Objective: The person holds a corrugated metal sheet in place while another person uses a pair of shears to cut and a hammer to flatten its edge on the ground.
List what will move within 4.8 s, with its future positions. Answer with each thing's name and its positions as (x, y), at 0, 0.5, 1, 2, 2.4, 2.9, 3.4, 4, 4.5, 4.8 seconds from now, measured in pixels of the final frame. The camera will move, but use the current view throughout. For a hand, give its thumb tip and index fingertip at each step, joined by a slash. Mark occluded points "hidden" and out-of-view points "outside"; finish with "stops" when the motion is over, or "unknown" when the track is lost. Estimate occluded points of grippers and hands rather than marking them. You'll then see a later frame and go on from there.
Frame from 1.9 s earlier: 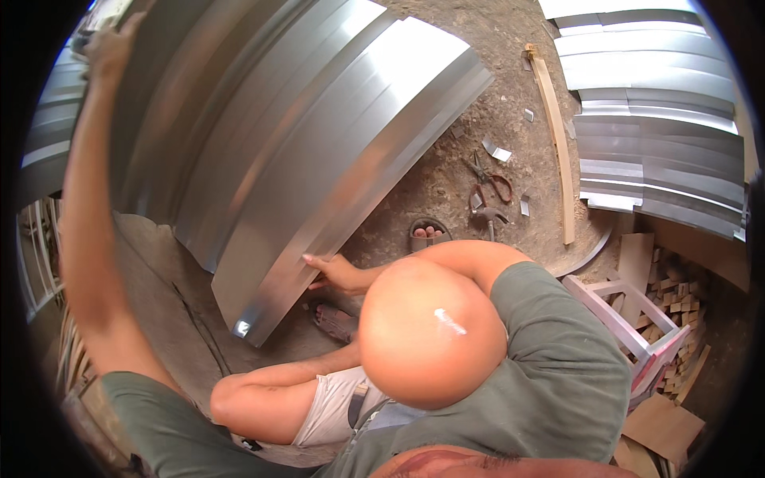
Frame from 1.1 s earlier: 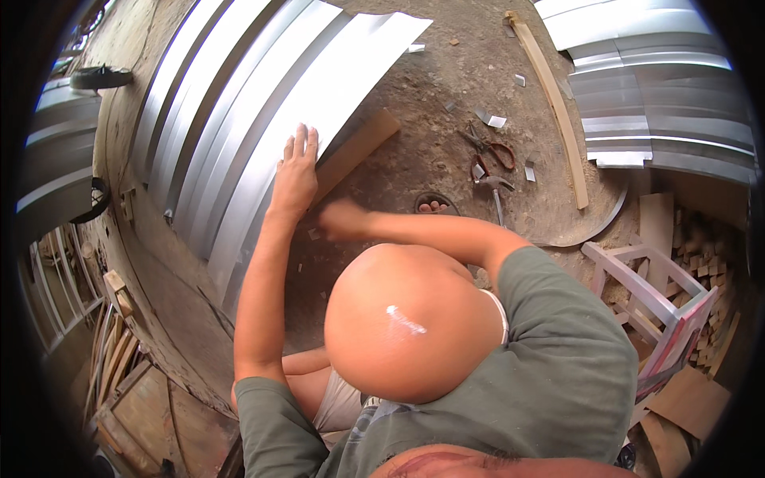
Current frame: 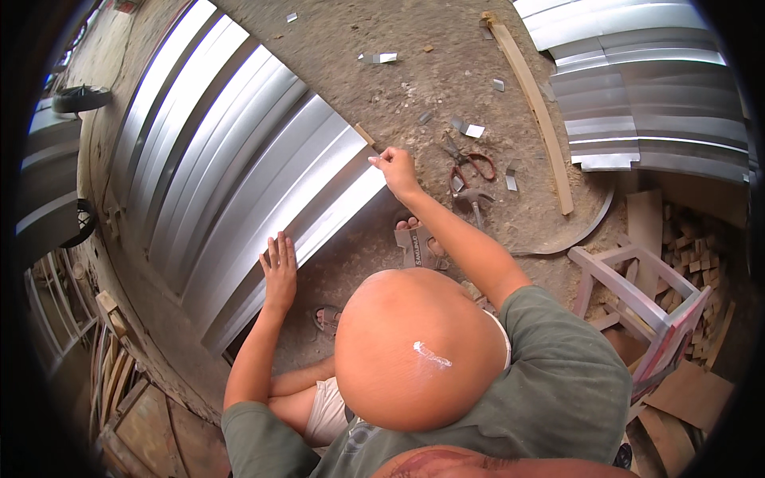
large corrugated metal sheet: (233, 173) (229, 183) (232, 183) (239, 206) (238, 209) (239, 208) (236, 209) (240, 209) (236, 209) (234, 210)
claw hammer: (477, 210) (477, 210) (477, 210) (459, 164) (391, 148) (397, 152) (382, 159) (384, 156) (393, 149) (388, 148)
left hand: (286, 266)/(286, 240) (331, 238)/(318, 204) (349, 213)/(335, 177) (346, 203)/(341, 171) (349, 194)/(342, 169) (346, 195)/(341, 167) (347, 197)/(342, 168) (350, 197)/(346, 166) (357, 204)/(345, 168) (362, 196)/(328, 167)
right hand: (370, 158)/(379, 165) (371, 153)/(380, 159) (369, 150)/(379, 157) (457, 194)/(475, 197) (411, 164)/(429, 163) (414, 159)/(430, 158) (406, 168)/(424, 164) (407, 166)/(426, 162) stops

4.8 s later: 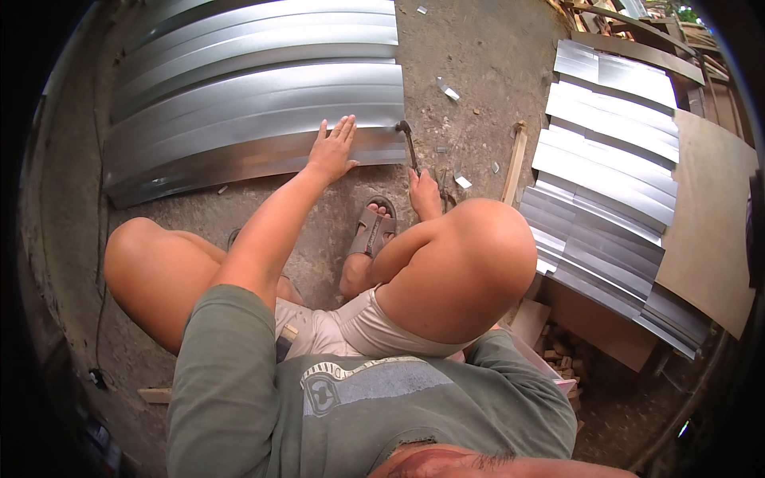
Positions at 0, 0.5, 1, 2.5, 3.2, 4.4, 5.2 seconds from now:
claw hammer: (411, 149) (400, 146) (400, 149) (382, 150) (376, 149) (428, 138) (375, 139)
right hand: (412, 171)/(420, 178) (397, 170)/(407, 177) (400, 170)/(411, 178) (386, 171)/(398, 179) (381, 170)/(391, 172) (410, 145)/(415, 151) (377, 160)/(385, 166)

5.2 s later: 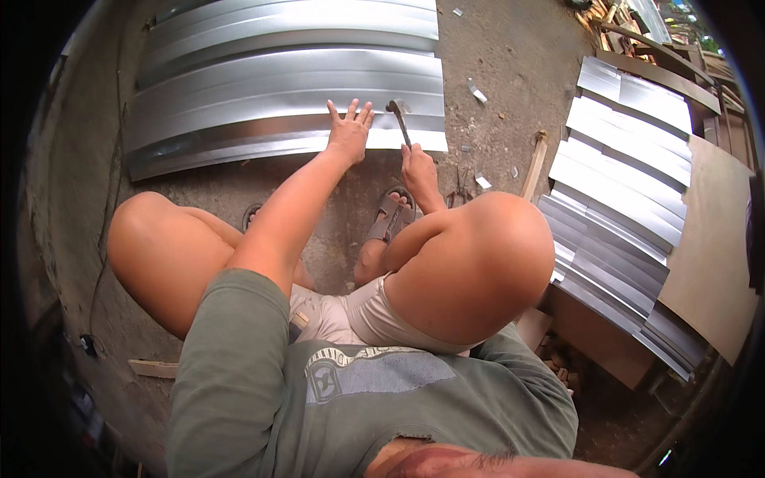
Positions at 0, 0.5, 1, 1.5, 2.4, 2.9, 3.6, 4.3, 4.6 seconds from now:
large corrugated metal sheet: (287, 66) (289, 66) (290, 67) (292, 65) (285, 73) (280, 74) (278, 74) stops
claw hammer: (403, 129) (398, 136) (409, 134) (412, 134) (382, 129) (392, 133) (374, 122) (357, 127) (364, 128)
right hand: (403, 150)/(409, 157) (400, 153)/(408, 159) (411, 151)/(418, 159) (413, 151)/(420, 157) (383, 148)/(393, 155) (394, 149)/(403, 156) (376, 142)/(387, 149) (364, 145)/(375, 150) (369, 146)/(380, 153)

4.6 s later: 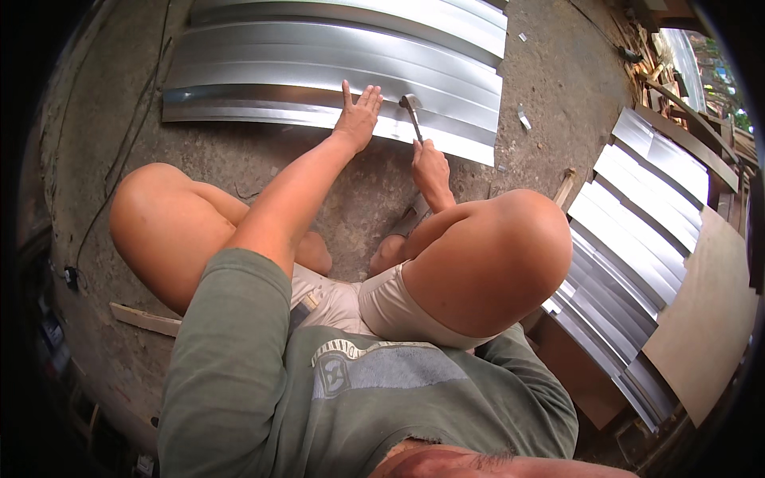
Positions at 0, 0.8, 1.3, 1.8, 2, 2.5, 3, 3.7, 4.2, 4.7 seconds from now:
large corrugated metal sheet: (337, 45) (373, 45) (370, 49) (365, 47) (368, 43) (365, 43) (364, 46) (366, 43) (361, 45) (360, 44)
claw hammer: (415, 123) (449, 132) (440, 125) (439, 120) (442, 126) (431, 118) (436, 120) (424, 118) (422, 135) (419, 123)
left hand: (366, 114)/(380, 93) (406, 128)/(421, 100) (388, 121)/(400, 97) (393, 125)/(402, 100) (392, 125)/(407, 99) (383, 118)/(395, 95) (382, 118)/(395, 94) (385, 120)/(399, 95) (372, 117)/(386, 93) (375, 114)/(387, 91)
right hand: (416, 142)/(424, 151) (446, 150)/(448, 162) (439, 143)/(442, 152) (437, 138)/(442, 146) (440, 143)/(445, 152) (433, 135)/(439, 147) (435, 136)/(439, 144) (424, 135)/(432, 145) (421, 163)/(424, 168) (422, 146)/(431, 157)

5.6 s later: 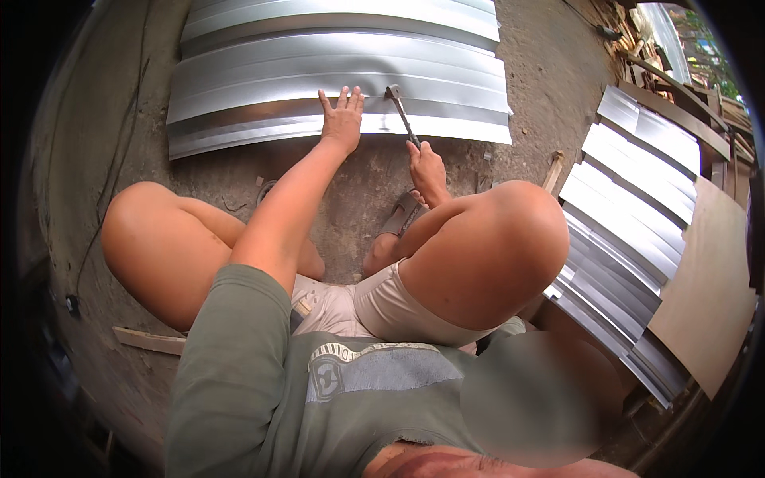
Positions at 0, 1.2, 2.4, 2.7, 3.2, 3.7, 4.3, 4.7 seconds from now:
large corrugated metal sheet: (337, 50) (349, 44) (361, 39) (376, 47) (365, 44) (222, 100) (290, 105) (344, 90)
claw hammer: (404, 119) (434, 126) (462, 162) (462, 148) (434, 122) (470, 138) (450, 133) (440, 119)
left hand: (347, 117)/(360, 92) (347, 115)/(361, 92) (366, 117)/(378, 88) (390, 124)/(402, 93) (338, 127)/(352, 98) (345, 106)/(344, 98) (360, 116)/(375, 93) (358, 120)/(375, 95)
right hand: (409, 143)/(420, 154) (435, 147)/(440, 161) (443, 173)/(438, 187) (452, 170)/(454, 181) (434, 146)/(442, 156) (460, 131)/(464, 145) (443, 148)/(450, 154) (439, 139)/(448, 149)

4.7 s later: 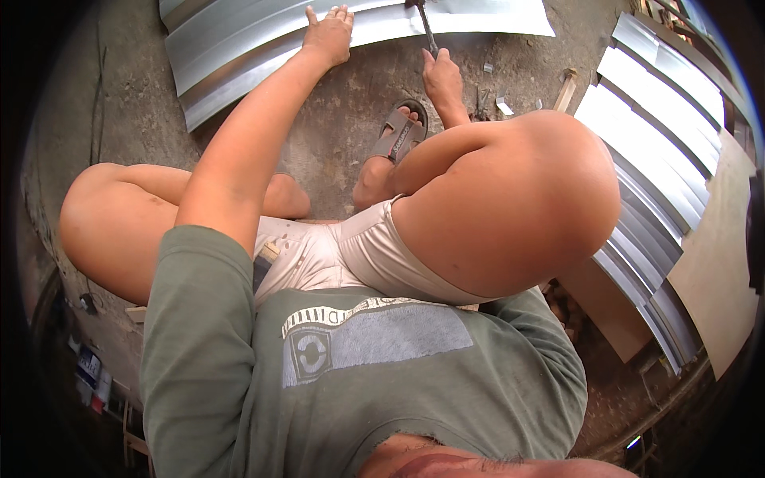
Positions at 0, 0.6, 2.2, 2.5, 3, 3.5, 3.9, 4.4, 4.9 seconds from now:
large corrugated metal sheet: (311, 12) (321, 3) (321, 5) (317, 6) (320, 7) (320, 7) (319, 6) outside outside
claw hammer: (427, 29) (425, 25) (415, 19) (405, 18) (398, 18) (403, 26) (420, 18) (422, 27) (450, 27)
left hand: (331, 41)/(348, 12) (337, 35)/(350, 7) (346, 42)/(352, 11) (345, 44)/(354, 11) (349, 47)/(360, 12) (349, 45)/(359, 10) (347, 46)/(356, 11) (300, 54)/(313, 23) (333, 36)/(348, 20)
right hand: (427, 49)/(440, 61) (426, 51)/(440, 59) (420, 49)/(433, 56) (408, 51)/(423, 58) (404, 55)/(419, 60) (410, 53)/(425, 59) (421, 51)/(435, 57) (424, 54)/(438, 59) (452, 49)/(464, 57)

